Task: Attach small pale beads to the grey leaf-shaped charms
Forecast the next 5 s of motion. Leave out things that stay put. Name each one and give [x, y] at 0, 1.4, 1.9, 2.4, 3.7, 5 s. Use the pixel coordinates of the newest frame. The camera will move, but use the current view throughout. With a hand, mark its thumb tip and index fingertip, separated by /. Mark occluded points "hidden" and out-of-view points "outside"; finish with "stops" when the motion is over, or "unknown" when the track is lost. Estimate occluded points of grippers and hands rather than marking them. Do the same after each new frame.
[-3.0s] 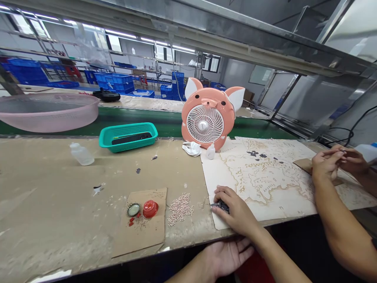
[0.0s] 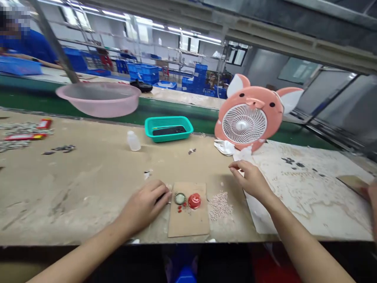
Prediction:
small pale bead: hidden hidden hidden hidden [189, 281] [202, 209]
left hand: [171, 194]/[171, 199] [163, 214]/[168, 210] [167, 233]/[175, 219] [172, 238]/[180, 233] [171, 271]/outside [151, 233]/[162, 234]
right hand: [232, 169]/[229, 170] [247, 201]/[243, 201] [248, 200]/[246, 201] [241, 212]/[237, 217] [197, 275]/outside [205, 208]/[203, 213]

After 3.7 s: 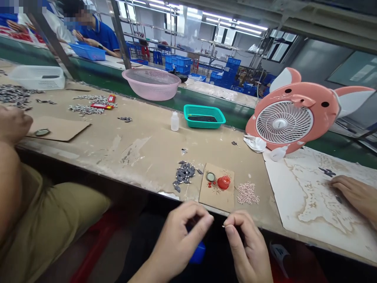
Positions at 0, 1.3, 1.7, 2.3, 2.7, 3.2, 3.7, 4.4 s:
grey leaf-shaped charm: hidden [191, 208] [192, 212] [196, 213] [196, 211] [208, 213] [221, 225] [220, 224]
small pale bead: [223, 226] [232, 184] [231, 179] [229, 178] [229, 178] [236, 185] [227, 202] [226, 205]
left hand: [210, 215]/[207, 226] [193, 186]/[198, 192] [193, 189]/[197, 193] [198, 189]/[197, 197] [197, 188]/[196, 194] [210, 190]/[206, 196] [225, 204]/[220, 201] [225, 210]/[222, 202]
right hand: [231, 224]/[227, 232] [236, 183]/[233, 187] [234, 178]/[232, 183] [232, 177]/[231, 182] [231, 177]/[230, 182] [239, 182]/[235, 191] [232, 196]/[227, 208] [230, 201]/[227, 210]

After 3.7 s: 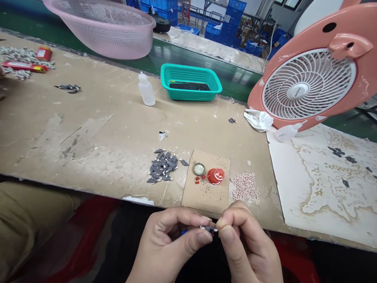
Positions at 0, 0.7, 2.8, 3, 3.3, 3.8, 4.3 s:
grey leaf-shaped charm: [209, 230] [208, 229] [123, 149] stops
small pale bead: hidden hidden hidden hidden [230, 244] [213, 241] [220, 215]
right hand: [224, 224]/[216, 237] [221, 228]/[216, 240] [263, 187]/[259, 187] [266, 195]/[263, 197] [236, 244]/[236, 250] [215, 244]/[213, 249] [225, 217]/[222, 220]

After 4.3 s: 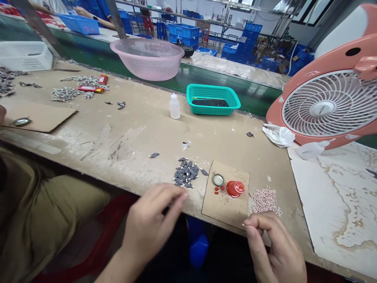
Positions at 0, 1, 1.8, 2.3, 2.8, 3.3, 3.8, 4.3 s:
grey leaf-shaped charm: hidden hidden [177, 152] [187, 185] [188, 189] [212, 213] [227, 227] [228, 229]
small pale bead: [243, 225] [251, 214] [250, 189] [244, 186] [243, 185] [255, 200] [237, 225] [238, 228]
left hand: [185, 199]/[188, 199] [182, 164]/[188, 160] [180, 154]/[183, 151] [185, 181]/[186, 176] [187, 189]/[189, 187] [211, 210]/[214, 202] [234, 230]/[236, 219] [237, 236]/[242, 227]
right hand: [249, 227]/[245, 230] [257, 219]/[254, 218] [255, 191]/[252, 197] [248, 186]/[247, 193] [247, 185]/[246, 192] [259, 196]/[253, 205] [244, 220]/[238, 231] [243, 225]/[237, 235]

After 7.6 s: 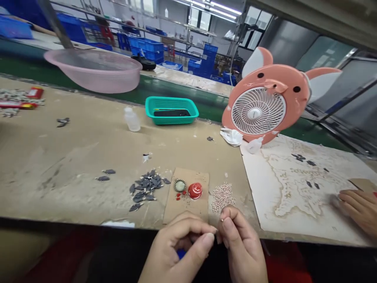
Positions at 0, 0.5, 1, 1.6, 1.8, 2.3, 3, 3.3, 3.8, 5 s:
grey leaf-shaped charm: hidden hidden hidden hidden hidden hidden [164, 226] [164, 225] [163, 224] [182, 237]
small pale bead: [223, 220] [212, 225] [200, 230] [211, 213] [213, 202] [204, 190] [201, 190] [200, 190] [202, 189] [181, 234]

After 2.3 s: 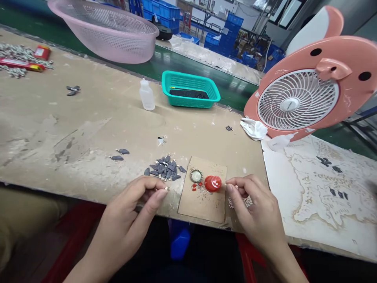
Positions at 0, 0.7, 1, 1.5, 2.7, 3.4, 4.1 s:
grey leaf-shaped charm: hidden [177, 214] [177, 213] [176, 213] [201, 233] stops
small pale bead: [225, 185] [221, 183] [220, 183] [224, 183] [205, 233] stops
left hand: [161, 192]/[164, 191] [174, 210]/[174, 206] [174, 210]/[172, 208] [173, 211]/[168, 211] [204, 239]/[198, 238] [204, 236]/[204, 243] [204, 235]/[208, 241]
right hand: [231, 186]/[227, 187] [226, 185]/[222, 185] [225, 185]/[221, 185] [229, 187]/[225, 187] [210, 230]/[204, 237] [207, 231]/[203, 240] [211, 231]/[208, 239]

